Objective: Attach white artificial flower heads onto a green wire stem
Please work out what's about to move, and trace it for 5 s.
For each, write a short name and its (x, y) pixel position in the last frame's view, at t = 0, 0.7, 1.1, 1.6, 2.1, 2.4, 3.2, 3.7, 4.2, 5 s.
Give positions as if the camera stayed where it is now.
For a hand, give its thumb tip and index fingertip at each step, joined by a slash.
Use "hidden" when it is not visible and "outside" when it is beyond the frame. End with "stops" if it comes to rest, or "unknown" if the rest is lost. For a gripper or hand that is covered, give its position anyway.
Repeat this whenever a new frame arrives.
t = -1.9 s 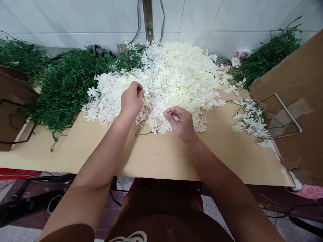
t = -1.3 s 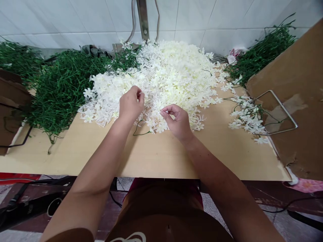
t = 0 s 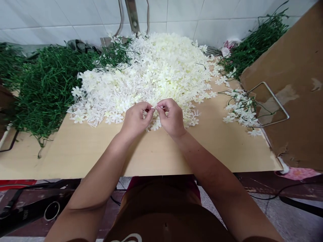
right hand: (158, 107)/(158, 109) (155, 108)/(157, 110) (154, 107)/(157, 108) (154, 107)/(157, 109) (152, 107)/(157, 109) (151, 107)/(157, 109) (154, 107)/(159, 109) (151, 108)/(158, 109) (153, 107)/(159, 108) (155, 109)/(156, 111)

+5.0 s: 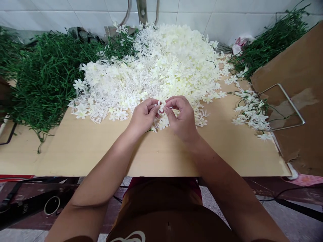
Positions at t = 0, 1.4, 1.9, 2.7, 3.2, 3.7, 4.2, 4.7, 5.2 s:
thin white plastic stamen: hidden (169, 106) (168, 107) (166, 108) (169, 106) (168, 107) (166, 109) (163, 107) (161, 106)
left hand: (160, 108)/(161, 105) (166, 104)/(160, 106) (160, 109)/(157, 109) (161, 111)/(159, 110) (164, 109)/(161, 105) (164, 110)/(161, 108) (161, 106)/(158, 107) (167, 105)/(159, 108) (164, 106)/(159, 109)
right hand: (165, 107)/(166, 109) (162, 105)/(167, 108) (164, 107)/(166, 110) (161, 108)/(163, 109) (166, 105)/(169, 105) (160, 107)/(167, 108) (158, 112)/(163, 107) (161, 108)/(166, 111) (161, 110)/(165, 109)

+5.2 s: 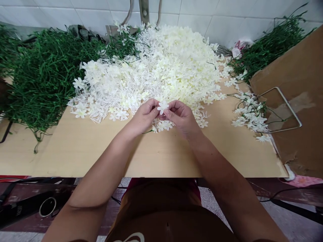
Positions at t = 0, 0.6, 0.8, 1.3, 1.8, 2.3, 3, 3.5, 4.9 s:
white artificial flower head: (163, 107) (161, 118) (151, 134) (158, 119) (156, 120) (161, 114) (165, 107) (169, 106) (167, 110)
thin white plastic stamen: (164, 107) (166, 114) (155, 130) (162, 117) (160, 117) (165, 112) (169, 105) (173, 102) (171, 107)
green wire stem with white blossom: (145, 132) (145, 132) (138, 132) (145, 128) (143, 129) (142, 120) (142, 106) (147, 121) (150, 129)
left hand: (165, 107)/(161, 110) (142, 109)/(142, 110) (144, 118)/(143, 118) (143, 118)/(137, 115) (144, 120)/(143, 118) (146, 106)/(146, 106) (141, 89)/(136, 92) (159, 102)/(151, 105) (168, 113)/(161, 113)
right hand: (163, 111)/(167, 110) (159, 117)/(163, 117) (149, 136)/(154, 132) (154, 120)/(161, 118) (152, 122)/(159, 119) (159, 113)/(162, 112) (169, 106)/(171, 106) (172, 104)/(174, 105) (167, 110)/(170, 110)

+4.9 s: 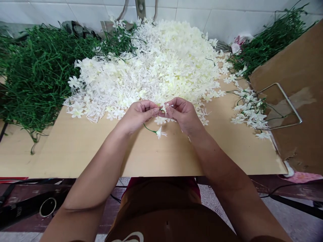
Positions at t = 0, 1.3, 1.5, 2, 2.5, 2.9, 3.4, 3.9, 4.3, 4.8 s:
white artificial flower head: (164, 108) (162, 108) (161, 109) (160, 112) (160, 114) (161, 111) stops
thin white plastic stamen: (168, 105) (167, 106) (168, 108) (166, 111) (167, 113) (167, 110) (166, 112) (167, 113) (165, 107) (165, 109)
left hand: (166, 111)/(158, 111) (167, 111)/(158, 113) (165, 109)/(156, 113) (163, 112)/(157, 115) (166, 115)/(158, 117) (169, 111)/(158, 115) (167, 107)/(156, 118) (170, 108)/(156, 117) (168, 105)/(156, 116) (168, 109)/(156, 119)
right hand: (164, 108)/(167, 108) (163, 109)/(168, 108) (159, 112)/(166, 110) (158, 114)/(165, 112) (157, 117)/(164, 114) (158, 115)/(163, 112) (158, 115)/(163, 113) (158, 116)/(167, 114) (160, 112)/(164, 112) (158, 114)/(163, 116)

